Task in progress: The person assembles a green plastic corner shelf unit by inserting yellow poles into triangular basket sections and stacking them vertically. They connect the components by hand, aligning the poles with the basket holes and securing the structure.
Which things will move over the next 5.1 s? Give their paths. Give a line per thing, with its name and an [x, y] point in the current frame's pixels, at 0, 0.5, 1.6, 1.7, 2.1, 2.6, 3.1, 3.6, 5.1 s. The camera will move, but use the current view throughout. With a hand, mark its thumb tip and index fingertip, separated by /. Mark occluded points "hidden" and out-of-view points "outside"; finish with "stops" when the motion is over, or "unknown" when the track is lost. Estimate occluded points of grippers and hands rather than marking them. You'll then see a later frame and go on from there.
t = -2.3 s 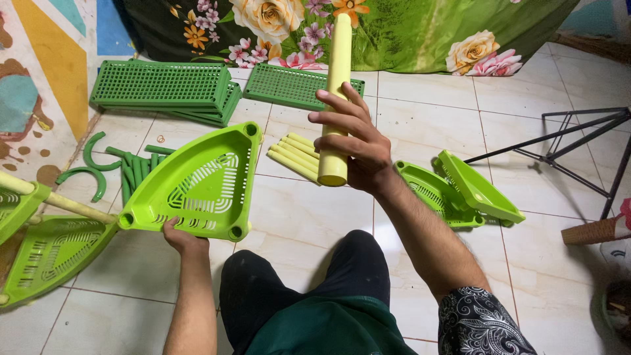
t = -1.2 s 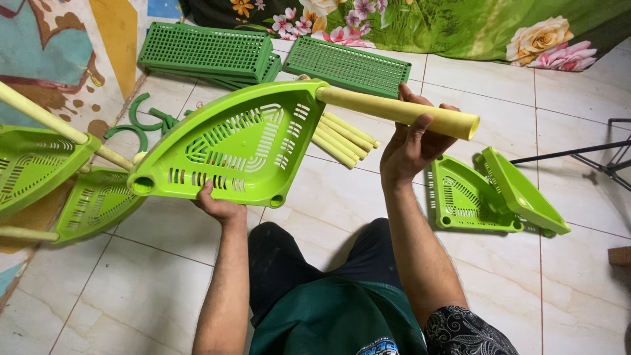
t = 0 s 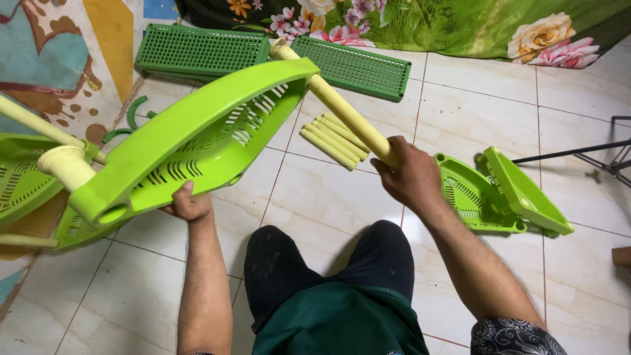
lime green triangular basket: [202, 140] [231, 117] [268, 136] [273, 121] [268, 120] [268, 140] [305, 151] [274, 157] [290, 182]
yellow plastic pole: [353, 120] [355, 118] [321, 138] [322, 146] [316, 147] [278, 95] [181, 99] [167, 95] [226, 142]
left hand: [182, 187]/[157, 167] [217, 159]/[199, 143] [266, 123]/[268, 85] [269, 125]/[273, 89] [268, 123]/[270, 93] [234, 125]/[207, 96] [246, 143]/[251, 129] [251, 173]/[252, 163] [300, 155]/[283, 131]
right hand: [373, 161]/[388, 142] [359, 163]/[371, 156] [344, 181]/[358, 173] [336, 189]/[347, 184] [352, 186]/[350, 184] [363, 105]/[357, 93] [351, 164]/[351, 151] [319, 165]/[314, 168] [334, 151]/[340, 139]

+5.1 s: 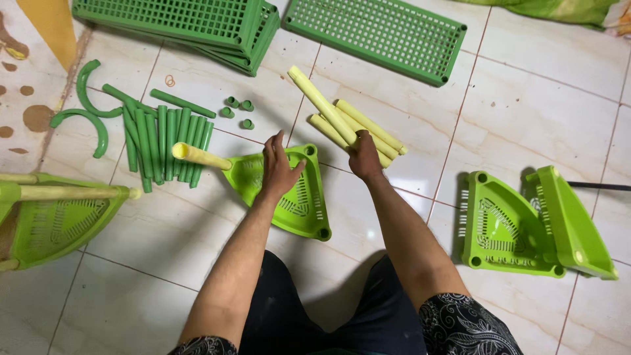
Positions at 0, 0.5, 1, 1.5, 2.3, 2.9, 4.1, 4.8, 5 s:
lime green triangular basket: [288, 192] [288, 192] [288, 192] [288, 192] [288, 192] [270, 167] [185, 62] [193, 82] [215, 84]
yellow plastic pole: [202, 157] [202, 157] [202, 157] [202, 157] [202, 157] [199, 113] hidden hidden hidden
yellow plastic pole: [323, 106] [336, 117] [325, 128] [379, 114] [364, 140] [383, 139] [334, 248] [320, 233] [325, 234]
left hand: [304, 161]/[282, 130] [320, 110]/[312, 68] [290, 106]/[246, 43] [301, 116]/[314, 128] [290, 136]/[282, 124] [283, 186]/[275, 186] [203, 103]/[182, 87] [207, 128]/[170, 100] [222, 141]/[182, 107]
right hand: [348, 148]/[358, 133] [338, 147]/[348, 132] [360, 167]/[368, 138] [418, 78]/[449, 81] [431, 127]/[426, 132] [459, 124]/[456, 129] [380, 237]/[384, 218] [346, 243]/[377, 219] [346, 244]/[373, 217]

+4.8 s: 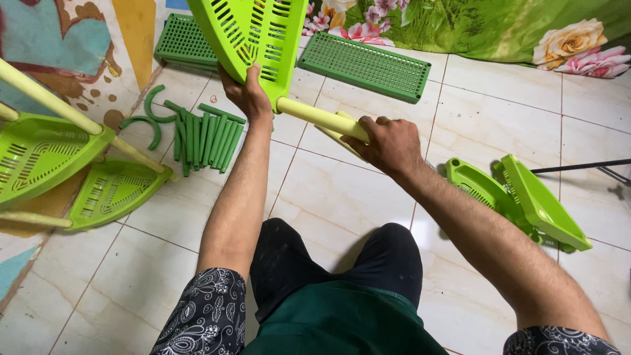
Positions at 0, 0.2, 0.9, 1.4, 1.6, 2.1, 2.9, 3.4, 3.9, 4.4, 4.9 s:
lime green triangular basket: [251, 39] [264, 41] [271, 55] [281, 62] [278, 79] [305, 136] [308, 159] stops
yellow plastic pole: hidden hidden hidden hidden hidden [254, 80] [245, 130] stops
yellow plastic pole: [327, 119] [330, 128] [329, 140] [333, 148] [332, 139] [345, 162] [352, 163] stops
yellow plastic pole: hidden hidden hidden hidden hidden [363, 124] [363, 124] [363, 124] [363, 124] [355, 122] [372, 57]
left hand: [256, 70]/[234, 54] [264, 79]/[242, 56] [265, 91]/[249, 76] [275, 107]/[260, 91] [282, 118]/[270, 110] [286, 154]/[261, 149] [315, 107]/[302, 61] [351, 136]/[359, 94] [349, 156]/[354, 132] [356, 114]/[340, 113] [367, 41]/[369, 23]
right hand: [344, 142]/[365, 127] [345, 146]/[364, 134] [367, 156]/[369, 155] [370, 163]/[371, 153] [351, 142]/[350, 130] [351, 158]/[346, 151] [359, 108]/[381, 71] [380, 135]/[402, 109] [385, 170]/[387, 157] [379, 154]/[378, 153] [394, 106]/[393, 96]

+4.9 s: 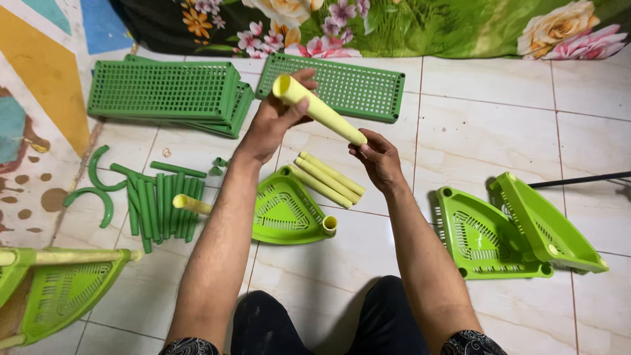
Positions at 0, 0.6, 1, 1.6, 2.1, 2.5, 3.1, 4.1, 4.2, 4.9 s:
lime green triangular basket: [284, 210] [284, 210] [284, 210] [284, 210] [265, 215] [252, 222] [248, 216] [227, 158] [226, 155] [197, 156]
yellow plastic pole: [193, 205] [193, 205] [193, 205] [193, 205] [194, 215] [184, 182] [186, 164] [186, 65] [186, 62] [260, 79]
yellow plastic pole: [329, 225] [329, 225] [329, 225] [329, 225] [319, 226] [280, 258] [300, 255] [306, 281] [304, 279] [278, 277]
yellow plastic pole: [320, 110] [289, 141] [278, 162] [327, 173] [386, 158] [357, 145] [334, 133] [364, 161] [364, 163] [323, 156]
left hand: [307, 104]/[307, 77] [225, 151]/[236, 134] [214, 140]/[224, 130] [318, 142]/[312, 126] [331, 228]/[325, 222] [237, 256]/[235, 230] [228, 228]/[228, 234] [197, 188]/[191, 183] [194, 187]/[189, 184] [170, 181]/[154, 181]
right hand: [361, 146]/[358, 133] [369, 134]/[373, 99] [360, 179]/[363, 165] [333, 207]/[333, 192] [368, 169]/[369, 173] [349, 154]/[345, 157] [326, 141]/[326, 144] [327, 154]/[336, 136] [322, 155]/[335, 129] [373, 173]/[375, 168]

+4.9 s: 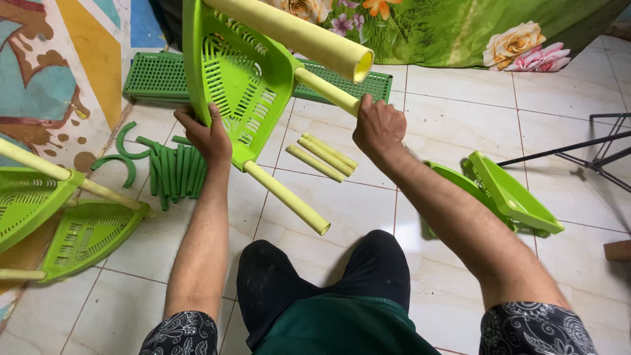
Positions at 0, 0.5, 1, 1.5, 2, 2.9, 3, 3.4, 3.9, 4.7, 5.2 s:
lime green triangular basket: [237, 84] [253, 91] [269, 81] [265, 86] [265, 139] [268, 161] [265, 162] [275, 173] [266, 175] stops
yellow plastic pole: [291, 32] [334, 51] [375, 84] [367, 121] [245, 52] [291, 104] [297, 109] [316, 135] [314, 155] [320, 157] [323, 158]
yellow plastic pole: [287, 197] [283, 205] [283, 202] [284, 203] [249, 221] [205, 162] [201, 157] [206, 148] [202, 139] stops
yellow plastic pole: [333, 94] [336, 111] [339, 111] [337, 119] [339, 125] [292, 180] [284, 186] [263, 206] stops
left hand: [212, 103]/[197, 106] [233, 110]/[212, 111] [248, 110]/[227, 106] [234, 130]/[221, 119] [237, 151]/[227, 138] [201, 179]/[194, 169] [207, 167]/[193, 157] [200, 156]/[196, 147] [221, 141]/[195, 125] [288, 172]/[257, 147] [248, 199]/[240, 185]
right hand: [370, 117]/[372, 114] [369, 139]/[370, 130] [366, 140]/[369, 134] [355, 160]/[361, 155] [354, 99]/[326, 118] [285, 189]/[291, 178] [279, 196]/[284, 182] [262, 225]/[265, 201] [305, 124]/[316, 106] [302, 137]/[321, 125] [316, 151]/[319, 137]

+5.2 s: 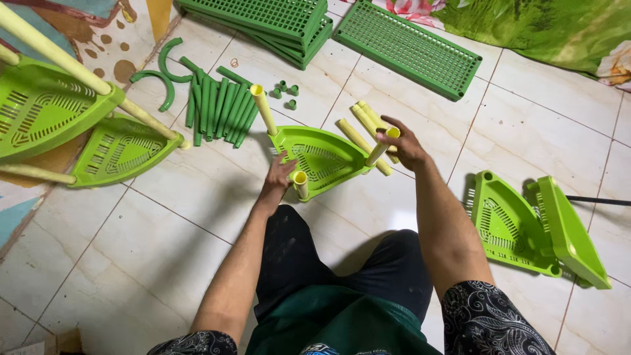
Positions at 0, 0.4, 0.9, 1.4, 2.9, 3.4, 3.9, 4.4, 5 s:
lime green triangular basket: [317, 160] [318, 171] [312, 137] [360, 84] [323, 133] [320, 145] stops
yellow plastic pole: [383, 146] [377, 155] [409, 137] [417, 109] [397, 134] [383, 146] [390, 148] stops
yellow plastic pole: [264, 109] [266, 113] [298, 42] outside [281, 44] [276, 82] [275, 94] stops
yellow plastic pole: [301, 184] [285, 180] [351, 89] [279, 100] [285, 135] [285, 165] [272, 170] stops
left hand: [293, 173]/[286, 153] [301, 191]/[293, 183] [331, 125]/[324, 101] [303, 113]/[296, 102] [297, 152]/[285, 135] [300, 173]/[289, 164] [417, 184]/[405, 151] [568, 203]/[599, 151] [482, 225]/[471, 197]
right hand: [378, 137]/[383, 119] [368, 158]/[377, 149] [407, 128]/[405, 129] [402, 120]/[423, 104] [385, 137]/[396, 122] [371, 156]/[383, 144] [460, 154]/[511, 133] [615, 239]/outside [552, 252]/[595, 291]

